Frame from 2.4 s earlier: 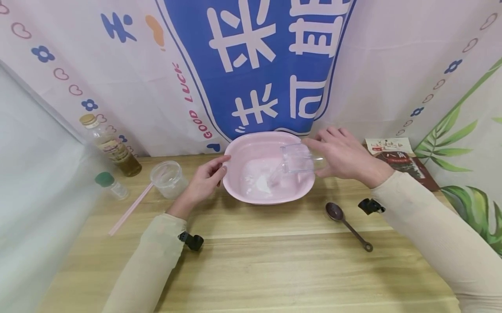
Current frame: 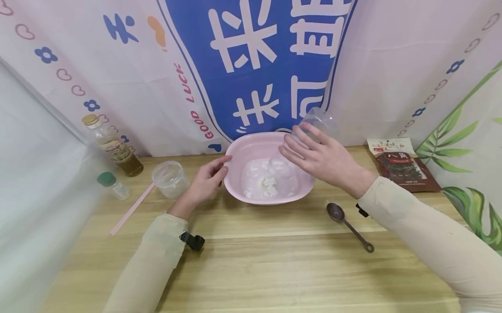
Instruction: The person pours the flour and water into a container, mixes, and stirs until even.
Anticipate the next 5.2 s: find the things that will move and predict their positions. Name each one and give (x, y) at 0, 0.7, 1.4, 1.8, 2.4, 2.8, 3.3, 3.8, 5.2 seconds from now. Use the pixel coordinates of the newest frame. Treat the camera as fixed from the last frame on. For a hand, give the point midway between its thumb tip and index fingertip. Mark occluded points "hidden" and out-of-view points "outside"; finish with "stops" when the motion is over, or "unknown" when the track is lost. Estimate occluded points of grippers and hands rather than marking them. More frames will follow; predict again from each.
clear plastic cup: (304, 139) (306, 142) (304, 147) (302, 150) (296, 160) (296, 161) (296, 161) (298, 158) (302, 157)
right hand: (290, 145) (292, 144) (295, 145) (287, 156) (282, 161) (281, 162) (283, 163) (285, 162) (287, 164)

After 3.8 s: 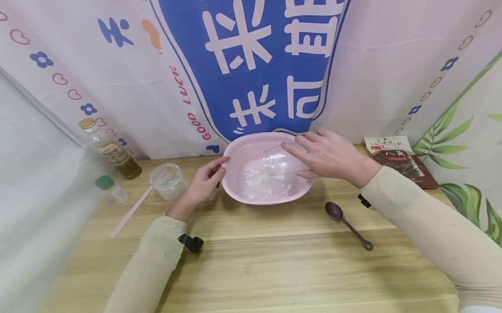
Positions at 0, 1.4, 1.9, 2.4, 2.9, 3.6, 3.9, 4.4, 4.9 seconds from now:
clear plastic cup: (295, 157) (299, 157) (300, 156) (302, 155) (310, 148) (350, 147) (357, 147) (361, 146) (360, 144)
right hand: (282, 162) (284, 164) (286, 162) (288, 161) (299, 149) (344, 141) (354, 141) (356, 139) (369, 147)

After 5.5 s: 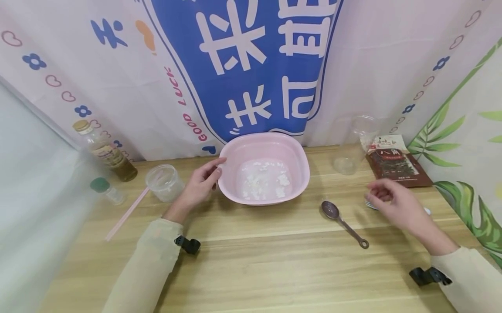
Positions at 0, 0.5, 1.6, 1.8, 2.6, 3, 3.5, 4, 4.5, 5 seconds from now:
dark brown spoon: (344, 223) (344, 223) (343, 205) (345, 193) (299, 165) (298, 164) (291, 173) (292, 171) stops
right hand: (359, 192) (343, 228) (345, 217) (345, 204) (304, 165) (299, 160) (288, 167) stops

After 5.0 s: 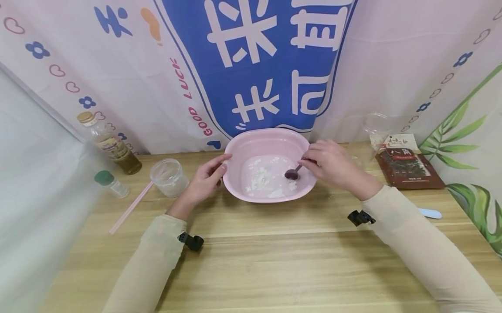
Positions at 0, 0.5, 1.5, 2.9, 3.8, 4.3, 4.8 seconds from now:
dark brown spoon: (300, 166) (300, 163) (285, 179) (277, 177) (277, 175) (279, 171) (282, 169)
right hand: (292, 164) (291, 165) (281, 175) (276, 176) (272, 178) (277, 172) (279, 170)

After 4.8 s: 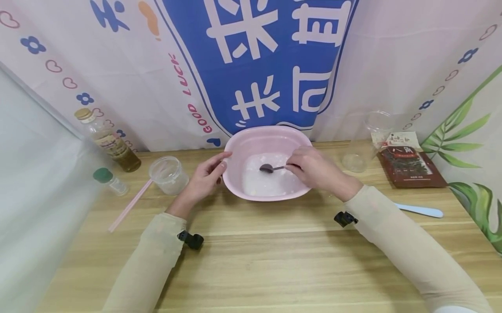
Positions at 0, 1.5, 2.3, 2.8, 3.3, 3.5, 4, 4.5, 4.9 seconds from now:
dark brown spoon: (282, 167) (276, 174) (294, 167) (279, 184) (291, 161) (282, 165) (272, 160) (278, 157) (269, 164)
right hand: (279, 168) (274, 175) (292, 168) (279, 184) (285, 163) (277, 167) (271, 163) (273, 159) (266, 165)

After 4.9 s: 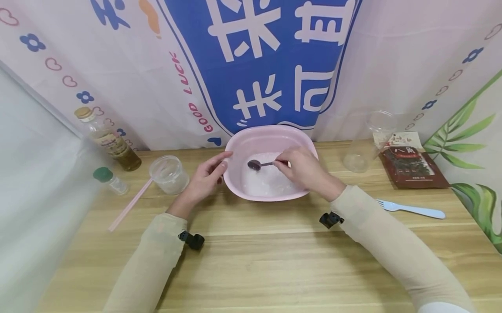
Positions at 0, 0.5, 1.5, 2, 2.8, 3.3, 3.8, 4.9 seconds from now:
dark brown spoon: (271, 163) (273, 166) (288, 159) (283, 166) (278, 158) (267, 171) (297, 150) (302, 156)
right hand: (267, 164) (271, 165) (285, 159) (282, 165) (274, 160) (267, 169) (295, 148) (302, 154)

